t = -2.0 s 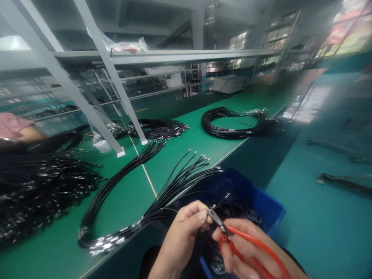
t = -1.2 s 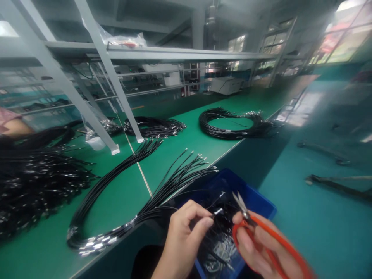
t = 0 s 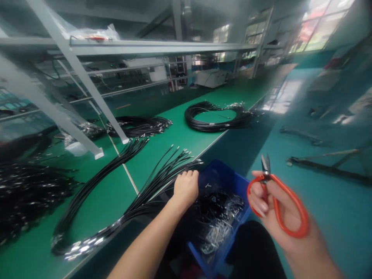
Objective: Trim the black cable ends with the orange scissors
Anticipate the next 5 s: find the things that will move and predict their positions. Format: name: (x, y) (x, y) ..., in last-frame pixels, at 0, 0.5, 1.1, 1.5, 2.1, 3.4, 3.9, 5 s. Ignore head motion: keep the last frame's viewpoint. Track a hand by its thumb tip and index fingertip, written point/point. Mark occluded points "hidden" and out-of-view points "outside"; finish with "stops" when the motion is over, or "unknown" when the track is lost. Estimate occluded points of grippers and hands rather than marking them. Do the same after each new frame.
orange-handled scissors: (273, 195) (256, 193) (223, 198) (216, 197) (209, 199) (202, 203) (203, 209) (207, 220)
black cable with stripped end: (193, 170) (208, 176) (204, 200) (199, 200) (191, 195) (191, 195) (189, 195) (192, 191)
left hand: (198, 183)/(196, 179) (204, 178)/(209, 176) (207, 202)/(201, 210) (202, 203)/(196, 210) (190, 191)/(190, 197) (193, 198)/(189, 203) (186, 195)/(185, 198) (191, 193)/(192, 194)
right hand: (265, 182)/(256, 175) (240, 180)/(240, 173) (208, 187)/(215, 178) (203, 188)/(209, 180) (195, 190)/(201, 182) (199, 192)/(198, 183) (199, 201)/(198, 192) (188, 214)/(188, 206)

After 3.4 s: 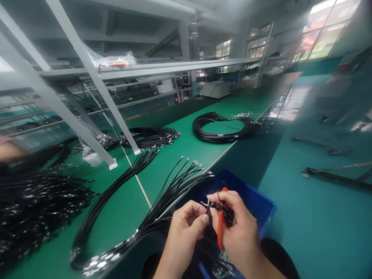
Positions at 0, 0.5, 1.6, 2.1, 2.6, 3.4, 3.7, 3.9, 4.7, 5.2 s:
orange-handled scissors: (221, 221) (221, 227) (225, 239) (230, 237) (229, 235) (237, 217) (237, 220) (234, 221) (232, 234) (232, 230)
black cable with stripped end: (208, 211) (205, 211) (208, 206) (207, 205) (208, 204) (216, 213) (214, 213) (215, 213) (202, 209) (203, 209)
left hand: (210, 214)/(206, 219) (202, 210)/(202, 214) (207, 208)/(208, 210) (206, 207)/(208, 208) (207, 207)/(209, 210) (213, 216)/(217, 222) (211, 217)/(215, 223) (212, 217)/(216, 223) (201, 210)/(204, 213) (202, 210)/(203, 214)
right hand: (216, 209)/(215, 199) (216, 218)/(215, 209) (206, 231)/(204, 222) (211, 234)/(210, 233) (211, 232)/(210, 230) (218, 205)/(224, 199) (218, 207)/(223, 200) (219, 207)/(223, 200) (224, 239)/(215, 232) (220, 230)/(211, 228)

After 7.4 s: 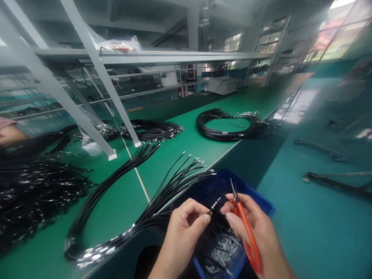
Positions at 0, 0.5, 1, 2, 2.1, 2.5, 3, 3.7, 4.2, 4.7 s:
orange-handled scissors: (243, 222) (264, 220) (263, 223) (238, 242) (248, 237) (247, 238) (249, 228) (249, 232) (242, 232) (230, 227)
black cable with stripped end: (212, 210) (227, 213) (223, 216) (220, 211) (216, 209) (214, 207) (220, 211) (211, 207) (207, 206) (216, 210)
left hand: (211, 215)/(211, 220) (218, 217)/(225, 219) (219, 220)/(221, 224) (216, 216)/(218, 223) (215, 212)/(215, 218) (212, 211)/(211, 216) (215, 214)/(215, 220) (212, 211)/(207, 215) (210, 213)/(203, 215) (214, 215)/(214, 222)
right hand: (226, 210)/(230, 198) (246, 205)/(247, 195) (247, 207)/(252, 194) (231, 222)/(232, 211) (231, 228)/(232, 214) (234, 243)/(225, 230) (228, 210)/(234, 200) (230, 235)/(224, 218) (223, 233)/(222, 217) (222, 209)/(226, 198)

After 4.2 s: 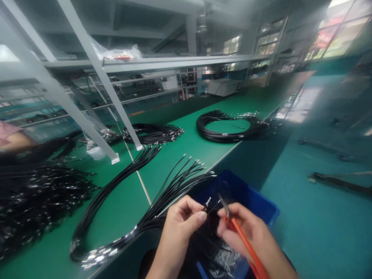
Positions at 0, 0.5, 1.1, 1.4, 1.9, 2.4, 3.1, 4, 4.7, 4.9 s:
orange-handled scissors: (239, 232) (227, 228) (236, 241) (232, 238) (227, 238) (254, 225) (213, 224) (261, 236) (251, 226) (248, 225)
black cable with stripped end: (206, 208) (214, 211) (200, 206) (202, 209) (201, 208) (207, 216) hidden hidden hidden hidden
black cable with stripped end: hidden hidden hidden hidden hidden hidden (178, 175) (234, 230) (228, 224) (227, 223)
left hand: (208, 214)/(202, 216) (213, 216)/(213, 223) (199, 208)/(198, 210) (200, 212)/(199, 213) (201, 211)/(199, 213) (200, 216)/(203, 216) (180, 184)/(181, 175) (237, 236)/(233, 240) (231, 229)/(231, 235) (228, 229)/(229, 236)
right hand: (221, 233)/(221, 218) (220, 210)/(224, 199) (222, 257)/(214, 236) (217, 247)/(209, 234) (210, 248)/(210, 236) (232, 218)/(233, 208) (208, 215)/(208, 210) (240, 222)/(243, 208) (232, 214)/(237, 203) (229, 212)/(236, 202)

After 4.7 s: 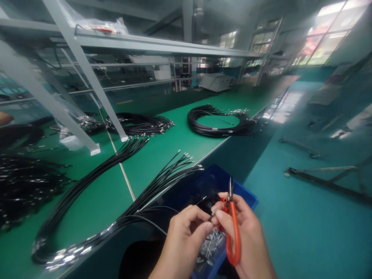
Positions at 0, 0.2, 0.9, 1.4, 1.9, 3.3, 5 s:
orange-handled scissors: (233, 219) (230, 218) (220, 222) (221, 222) (218, 218) (214, 217) hidden
black cable with stripped end: (211, 218) (210, 217) (203, 214) (200, 214) (194, 210) (198, 217) (187, 204)
left hand: (213, 222)/(213, 228) (211, 222)/(211, 229) (204, 211)/(202, 219) (199, 212)/(195, 217) (186, 212)/(194, 210) (200, 220)/(194, 227) (189, 208)/(186, 209)
right hand: (215, 208)/(221, 196) (212, 206)/(220, 196) (204, 213)/(210, 202) (208, 211)/(209, 202) (205, 206)/(207, 199) (198, 204)/(205, 194) unknown

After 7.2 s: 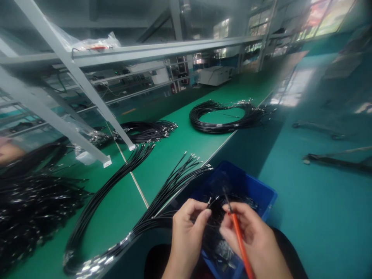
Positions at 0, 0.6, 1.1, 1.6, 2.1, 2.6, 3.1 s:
orange-handled scissors: (238, 232) (228, 220) (233, 221) (232, 224) (231, 223) (225, 225) (225, 239)
black cable with stripped end: (209, 205) (210, 214) (212, 215) (210, 216) (209, 218) (208, 215) (199, 213)
left hand: (209, 210)/(209, 212) (213, 216)/(211, 223) (212, 218)/(215, 226) (214, 220)/(213, 227) (213, 219)/(210, 228) (210, 219)/(210, 228) (197, 212)/(198, 217)
right hand: (219, 227)/(222, 211) (213, 209)/(219, 197) (214, 209)/(220, 198) (213, 211)/(219, 199) (211, 210)/(218, 199) (210, 209)/(216, 200) (210, 230)/(210, 212)

